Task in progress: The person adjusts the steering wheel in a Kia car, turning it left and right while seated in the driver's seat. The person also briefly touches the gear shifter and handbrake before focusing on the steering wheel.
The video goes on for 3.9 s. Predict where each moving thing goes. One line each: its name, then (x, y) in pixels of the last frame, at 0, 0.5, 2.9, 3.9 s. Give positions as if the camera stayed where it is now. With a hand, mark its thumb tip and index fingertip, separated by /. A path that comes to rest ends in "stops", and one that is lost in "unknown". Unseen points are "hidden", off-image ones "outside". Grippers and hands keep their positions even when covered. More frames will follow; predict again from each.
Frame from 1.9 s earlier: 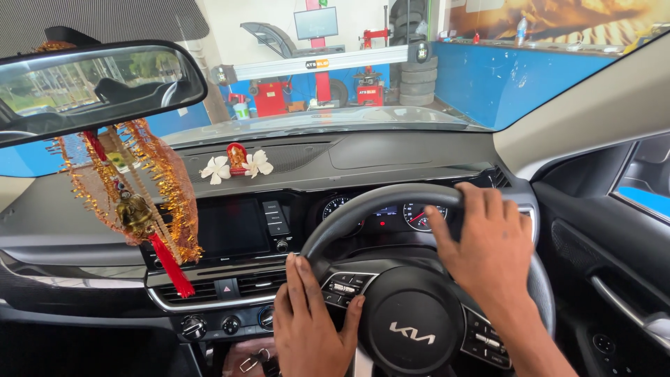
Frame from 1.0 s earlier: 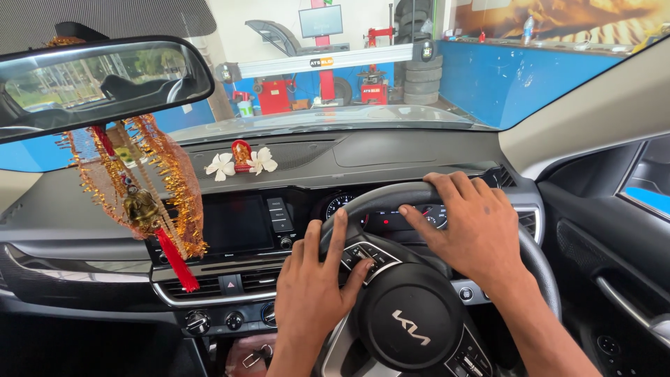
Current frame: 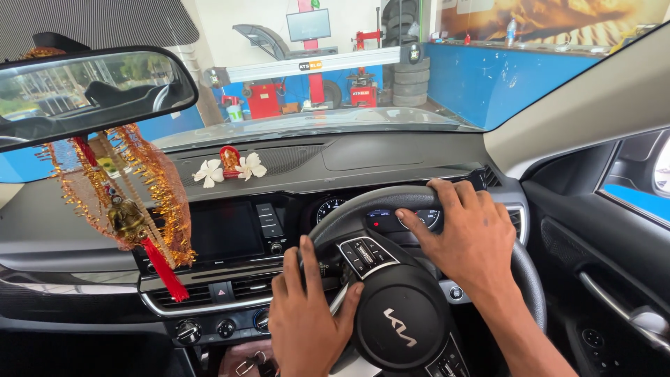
left hand: (360, 285)/(305, 236) (352, 309)/(288, 271) (358, 303)/(305, 255) (340, 299)/(312, 285)
right hand: (401, 218)/(434, 186) (414, 218)/(452, 191) (419, 211)/(455, 201) (421, 210)/(455, 198)

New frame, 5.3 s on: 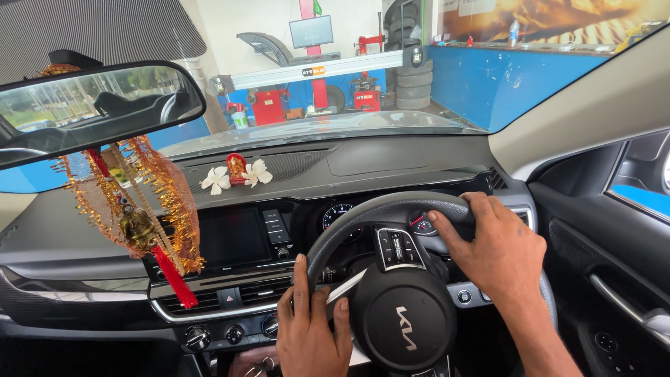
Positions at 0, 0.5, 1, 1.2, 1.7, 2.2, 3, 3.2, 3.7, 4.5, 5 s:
left hand: (342, 301)/(325, 289) (340, 301)/(324, 289) (340, 301)/(325, 289) (339, 301)/(325, 290) (338, 301)/(324, 290) (337, 301)/(324, 289) (336, 302)/(325, 290) (336, 301)/(325, 291) (335, 302)/(324, 289) (335, 304)/(324, 292) (341, 344)/(321, 333)
right hand: (432, 215)/(465, 201) (431, 216)/(465, 202) (433, 216)/(466, 201) (432, 215)/(465, 201) (431, 217)/(464, 202) (431, 216)/(464, 202) (431, 216)/(463, 201) (430, 216)/(463, 201) (430, 216)/(462, 200) (430, 217)/(462, 202) (470, 236)/(502, 219)

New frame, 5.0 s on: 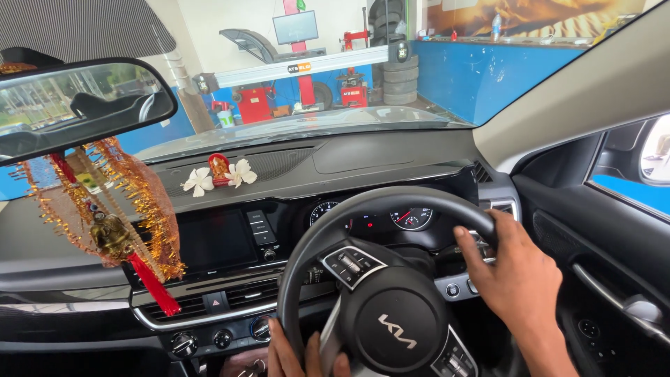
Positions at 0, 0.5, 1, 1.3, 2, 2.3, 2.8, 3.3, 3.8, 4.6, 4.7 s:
left hand: (330, 348)/(309, 336) (351, 357)/(332, 344) (385, 274)/(365, 232) (366, 259)/(347, 225) (366, 275)/(326, 235) (379, 294)/(340, 250) (398, 302)/(364, 259) (401, 305)/(362, 259) stops
right hand: (457, 233)/(489, 214) (472, 241)/(504, 233) (453, 218)/(478, 210) (445, 214)/(468, 201) (437, 214)/(461, 193) (437, 213)/(461, 194) (437, 210)/(459, 190) (435, 209)/(458, 191) (439, 212)/(461, 195) (444, 214)/(468, 197) (445, 215)/(468, 197)

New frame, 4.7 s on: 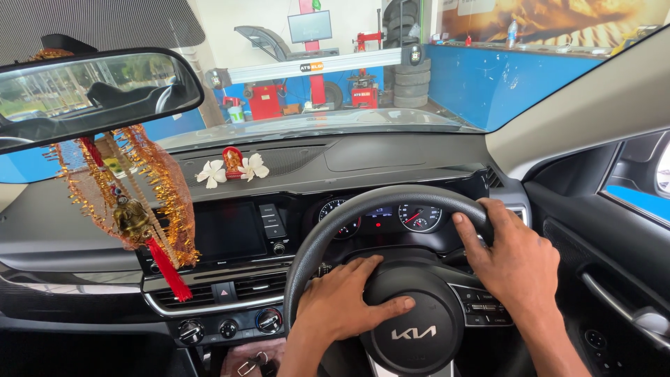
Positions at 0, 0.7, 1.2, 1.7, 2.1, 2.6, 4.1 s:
right hand: (457, 221)/(481, 205) (460, 221)/(484, 209) (463, 222)/(486, 212) (466, 223)/(489, 214) stops

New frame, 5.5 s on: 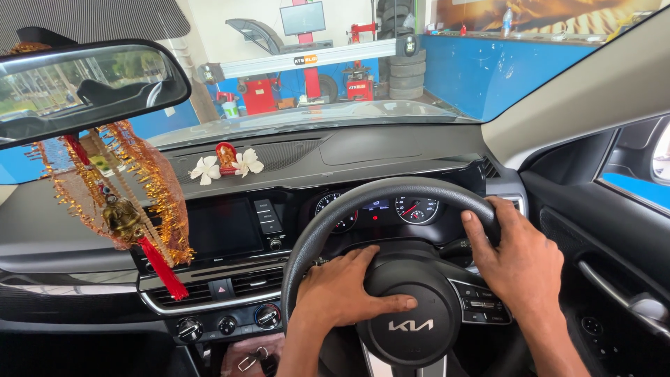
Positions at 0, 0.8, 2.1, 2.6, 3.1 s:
black Kia steering wheel: (410, 303) (410, 304) (348, 332) stops
left hand: (415, 310)/(371, 249) (411, 312)/(349, 244) outside outside outside
right hand: (465, 216)/(489, 204) (452, 210)/(473, 192) unknown

